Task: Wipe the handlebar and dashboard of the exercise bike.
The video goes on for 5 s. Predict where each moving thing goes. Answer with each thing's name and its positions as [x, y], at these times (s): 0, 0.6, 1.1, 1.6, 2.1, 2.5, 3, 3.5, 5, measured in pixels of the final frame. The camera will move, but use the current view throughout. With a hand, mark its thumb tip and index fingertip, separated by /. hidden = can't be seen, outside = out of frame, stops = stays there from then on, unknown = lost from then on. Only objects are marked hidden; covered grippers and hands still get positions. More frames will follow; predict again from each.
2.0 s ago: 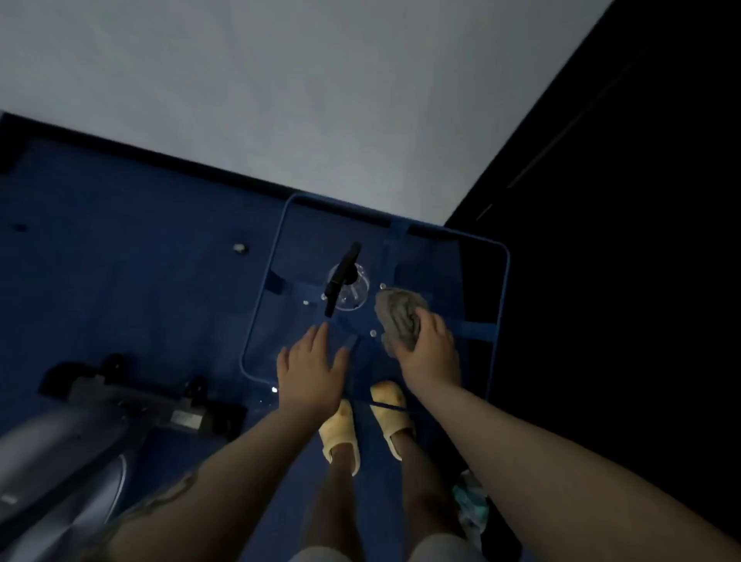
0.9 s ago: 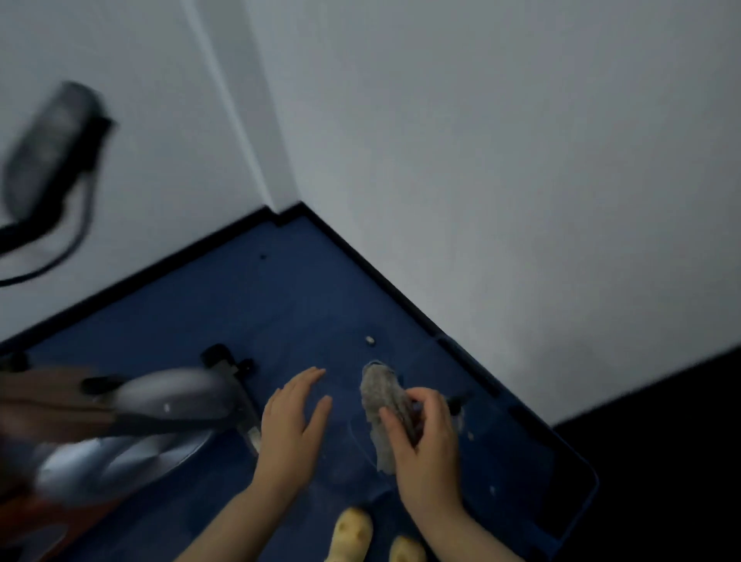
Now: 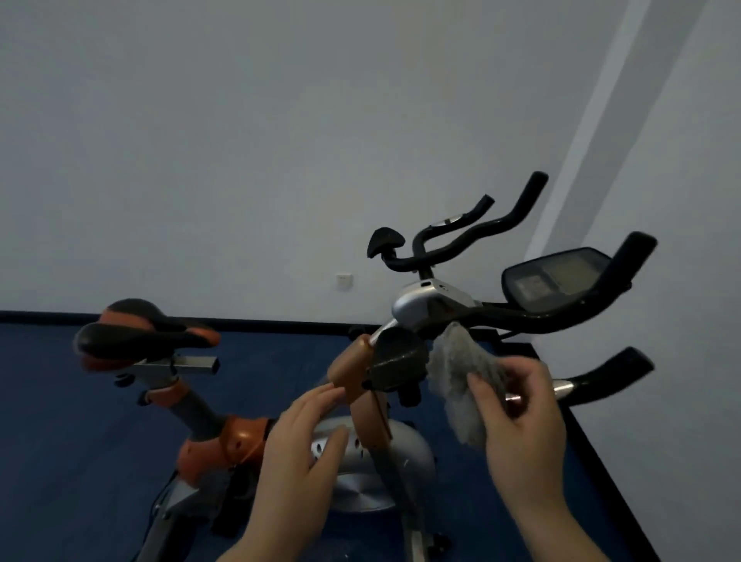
grey cleaning cloth: [463, 380] [392, 332] [406, 325] [380, 344] [386, 354] [403, 348] [404, 362] [452, 369] [529, 392]
left hand: [346, 427]/[352, 389] [377, 342]/[388, 321] [376, 320]/[396, 323] [372, 318]/[393, 325] [375, 317]/[394, 325] [384, 331]/[396, 327] [388, 334]/[399, 325] [415, 333]/[423, 332] [484, 353]/[488, 357]
right hand: [469, 376]/[485, 369] [386, 339]/[380, 328] [399, 326]/[402, 317] [379, 325]/[387, 325] [375, 355]/[383, 347] [396, 347]/[403, 339] [400, 356]/[406, 351] [446, 373]/[458, 354] [540, 380]/[547, 375]

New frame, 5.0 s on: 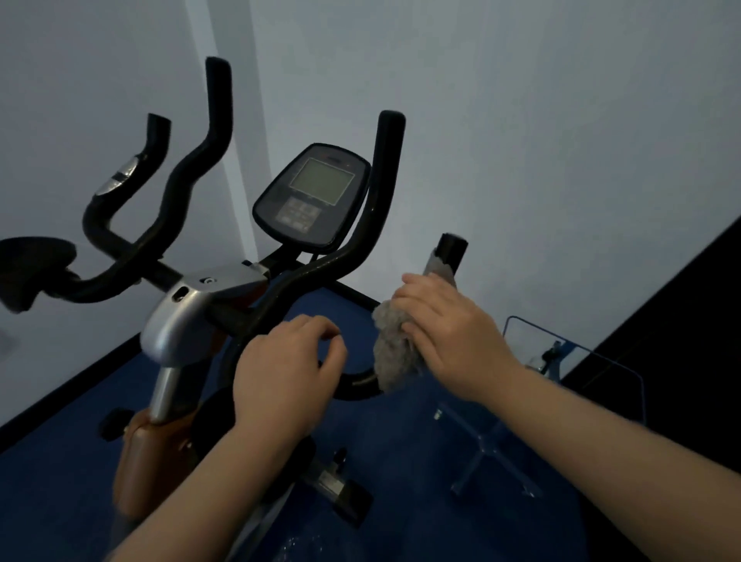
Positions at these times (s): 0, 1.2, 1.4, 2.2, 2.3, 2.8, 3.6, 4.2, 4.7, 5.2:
grey cleaning cloth: [399, 334] [423, 267] [426, 253] [415, 300] [413, 299] [440, 257] [426, 289] [415, 291] [362, 363] [287, 356]
left hand: [340, 334]/[342, 332] [331, 335]/[333, 337] [331, 334]/[334, 337] [335, 334]/[336, 339] [335, 333]/[336, 338] [328, 332]/[329, 336] [333, 332]/[333, 338] [335, 337]/[335, 343] [271, 370]/[281, 356] [226, 372]/[227, 357]
right hand: [405, 318]/[397, 304] [432, 228]/[430, 234] [460, 219]/[439, 231] [412, 309]/[422, 263] [414, 308]/[423, 262] [467, 238]/[462, 223] [443, 296]/[454, 269] [413, 309]/[411, 284] [370, 394]/[341, 356] [262, 353]/[268, 334]

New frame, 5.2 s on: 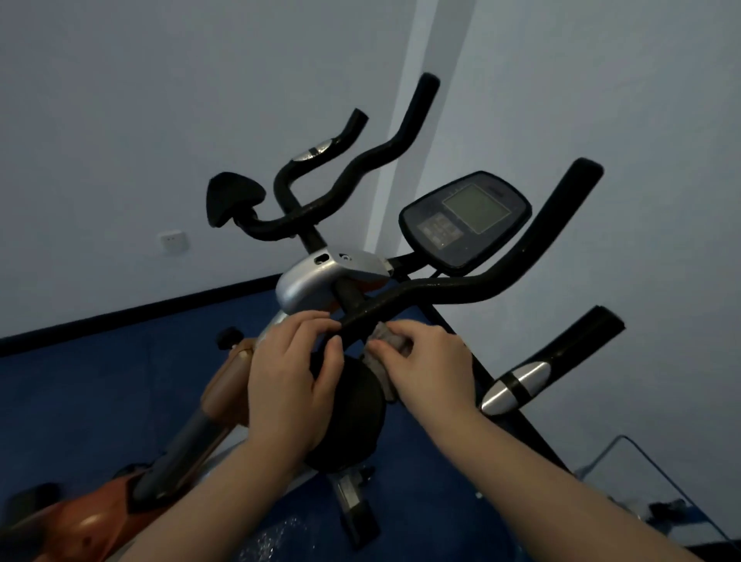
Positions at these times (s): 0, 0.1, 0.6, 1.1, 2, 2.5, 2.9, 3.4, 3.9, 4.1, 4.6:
grey cleaning cloth: [386, 351] [397, 366] [335, 323] [376, 299] [493, 275] [520, 240] [563, 226] [584, 193] [531, 237] [523, 261] [488, 286]
left hand: [335, 339]/[339, 327] [327, 337]/[334, 328] [313, 332]/[310, 315] [337, 325]/[338, 301] [432, 276]/[442, 271] [430, 281]/[438, 275] [431, 280]/[440, 271] [429, 280]/[440, 271] [430, 281]/[441, 271] [429, 280]/[440, 270] [401, 270]/[416, 272]
right hand: [367, 337]/[377, 324] [388, 350]/[395, 330] [358, 336]/[335, 330] [401, 306]/[382, 302] [499, 276]/[493, 269] [510, 242]/[508, 235] [559, 199]/[560, 169] [609, 158]/[626, 134] [521, 248]/[525, 223] [529, 221]/[524, 213] [498, 246]/[507, 212]

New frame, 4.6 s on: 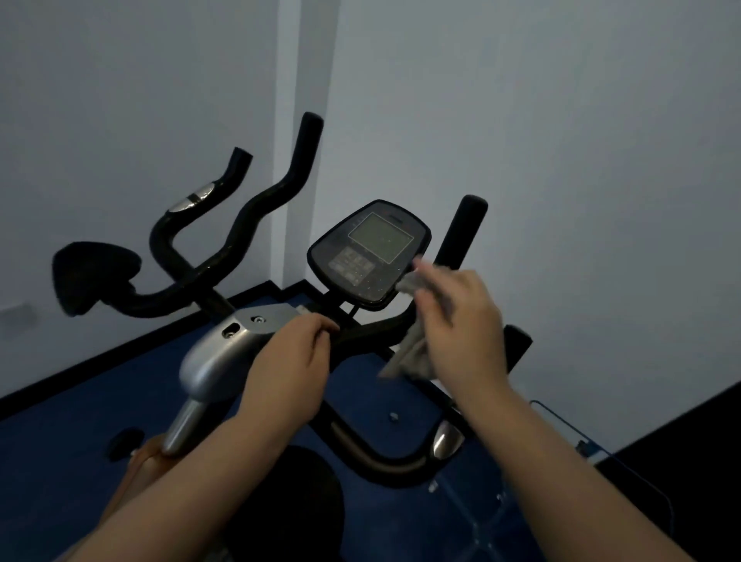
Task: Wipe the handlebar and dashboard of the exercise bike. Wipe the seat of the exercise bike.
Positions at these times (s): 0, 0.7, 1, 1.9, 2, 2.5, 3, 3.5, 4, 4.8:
grey cleaning cloth: [415, 330] [367, 367] [370, 350] [279, 333] [258, 358] [272, 361] [272, 367] [264, 363] [325, 410] hidden
left hand: [325, 327]/[340, 324] [318, 331]/[332, 326] [272, 387]/[287, 371] [237, 424]/[263, 418] [237, 423]/[263, 417] [237, 424]/[262, 417] [238, 425]/[262, 421] [239, 424]/[262, 419] [220, 454]/[241, 457] unknown
right hand: [416, 289]/[417, 254] [364, 327]/[360, 311] [363, 328]/[361, 308] [263, 341]/[254, 319] [244, 371]/[247, 369] [262, 372]/[255, 367] [266, 379]/[262, 380] [260, 360]/[255, 360] [319, 386]/[306, 377] unknown

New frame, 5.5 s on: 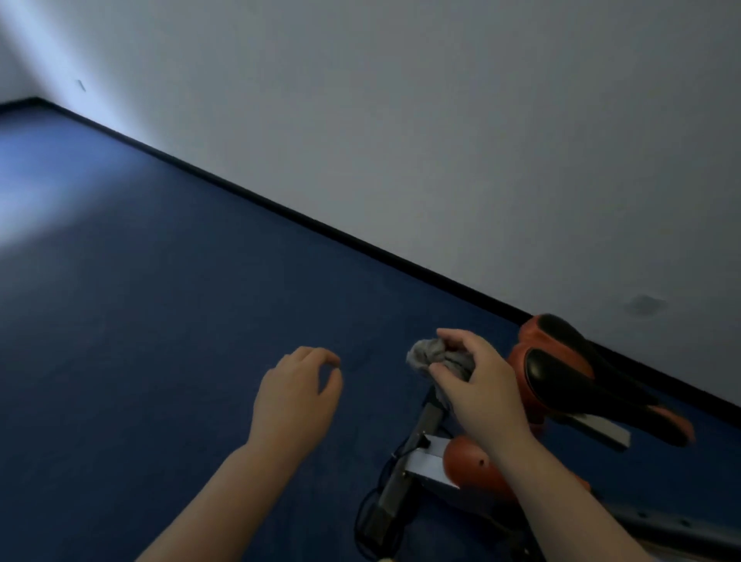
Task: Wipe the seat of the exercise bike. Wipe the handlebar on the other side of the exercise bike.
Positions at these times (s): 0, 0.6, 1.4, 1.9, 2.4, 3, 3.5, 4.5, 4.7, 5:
grey cleaning cloth: [438, 360] [416, 242] [550, 213] [640, 216] [707, 236] outside outside outside outside outside
left hand: [336, 364]/[340, 357] [355, 220]/[359, 221] [507, 184]/[513, 189] [607, 188]/[613, 192] [701, 206]/[708, 212] outside outside outside outside outside
right hand: [434, 362]/[435, 332] [414, 242]/[421, 227] [548, 211]/[562, 205] [635, 215]/[650, 212] [703, 234]/[725, 234] outside outside outside outside outside

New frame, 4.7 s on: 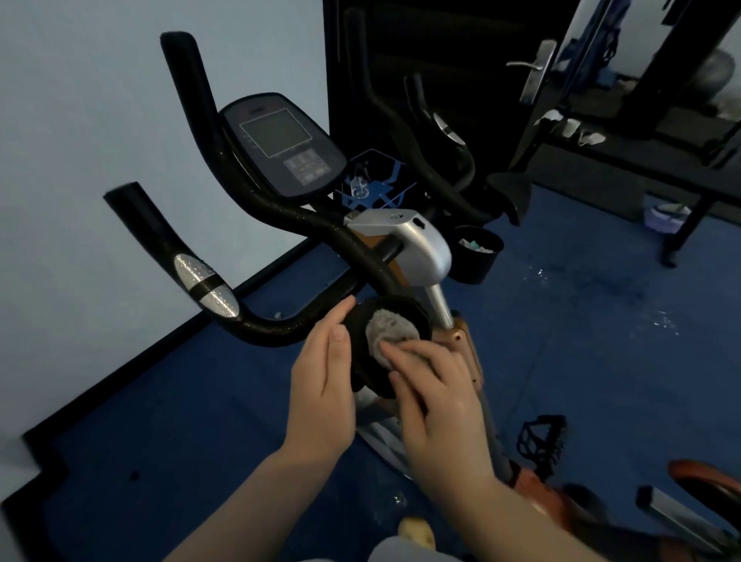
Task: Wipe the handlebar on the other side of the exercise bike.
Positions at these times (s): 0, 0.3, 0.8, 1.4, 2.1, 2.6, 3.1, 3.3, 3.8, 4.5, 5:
grey cleaning cloth: [391, 335] [367, 328] [392, 230] [376, 257] [384, 262] [366, 252] [355, 245] [358, 258] [260, 211] [236, 40] [215, 75]
left hand: [340, 326]/[354, 295] [333, 312]/[353, 291] [365, 264]/[358, 235] [333, 273]/[332, 262] [331, 273]/[335, 261] [347, 271]/[355, 265] [339, 272]/[347, 260] [286, 260]/[293, 242] [179, 203]/[140, 166] [172, 203]/[148, 171] [167, 204]/[147, 172]
right hand: [393, 367]/[381, 341] [356, 359]/[337, 324] [402, 233]/[384, 228] [365, 268]/[359, 253] [374, 245]/[379, 240] [354, 242]/[364, 241] [340, 223]/[353, 227] [345, 241]/[360, 243] [240, 189]/[253, 181] outside [197, 40]/[199, 31]

